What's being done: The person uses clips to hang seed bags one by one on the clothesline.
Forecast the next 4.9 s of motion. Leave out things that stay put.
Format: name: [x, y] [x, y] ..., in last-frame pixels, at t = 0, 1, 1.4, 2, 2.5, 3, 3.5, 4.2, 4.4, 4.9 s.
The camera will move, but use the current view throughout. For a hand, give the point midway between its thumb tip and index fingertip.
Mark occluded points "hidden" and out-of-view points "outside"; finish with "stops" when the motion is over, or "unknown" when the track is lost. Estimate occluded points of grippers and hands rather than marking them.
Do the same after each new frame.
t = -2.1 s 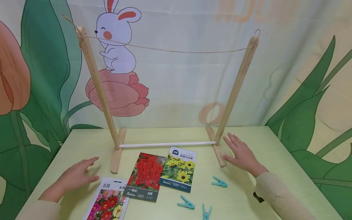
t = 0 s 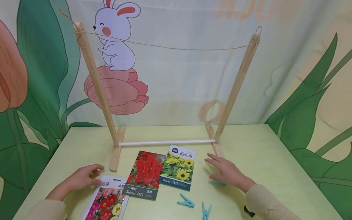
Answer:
right hand: [200, 162] [193, 170] unknown

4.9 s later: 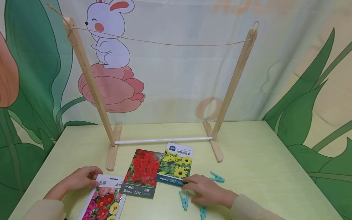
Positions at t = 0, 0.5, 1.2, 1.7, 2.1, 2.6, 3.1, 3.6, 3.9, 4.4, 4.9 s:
teal plastic clothespin: [184, 200] [185, 201] [184, 202] [184, 201] [182, 200] [182, 194] [183, 191] [182, 189] [182, 188] [183, 186] [183, 184]
right hand: [181, 185] [177, 183] [178, 186] [180, 186] [179, 185] [178, 182] [178, 181] [178, 179] [178, 179] [178, 177] [178, 175]

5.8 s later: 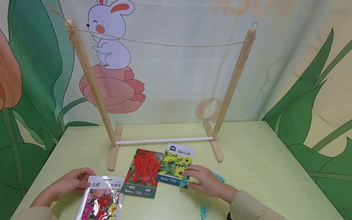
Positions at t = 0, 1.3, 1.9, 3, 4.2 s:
white seed packet with multicolored flowers: [100, 205] [97, 204] [99, 202] [102, 197] [111, 188]
teal plastic clothespin: [184, 182] [184, 180] [184, 179] [185, 174] [184, 166]
left hand: [99, 172] [95, 171] [96, 168] [100, 163] [105, 154]
right hand: [180, 173] [179, 172] [179, 171] [179, 167] [179, 160]

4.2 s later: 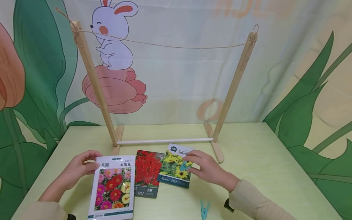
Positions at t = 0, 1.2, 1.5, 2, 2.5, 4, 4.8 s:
white seed packet with multicolored flowers: [113, 188] [122, 177] [126, 175] [128, 171] [129, 167] [129, 157] [130, 152]
teal plastic clothespin: [185, 166] [184, 157] [183, 154] [182, 151] [180, 146] [179, 134] [178, 127]
left hand: [107, 153] [111, 145] [113, 144] [115, 141] [116, 139] [116, 130] [117, 125]
right hand: [180, 160] [179, 151] [178, 148] [177, 145] [176, 142] [175, 131] [174, 125]

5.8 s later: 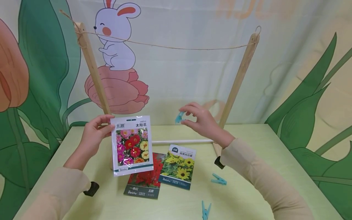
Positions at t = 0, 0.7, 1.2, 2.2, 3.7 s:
white seed packet with multicolored flowers: [132, 145] [133, 141] [133, 136] [133, 128] [134, 115]
teal plastic clothespin: [180, 117] [179, 110] [178, 105] [178, 95] [174, 81]
left hand: [119, 119] [118, 115] [119, 110] [118, 102] [116, 90]
right hand: [176, 116] [175, 110] [174, 105] [173, 97] [170, 82]

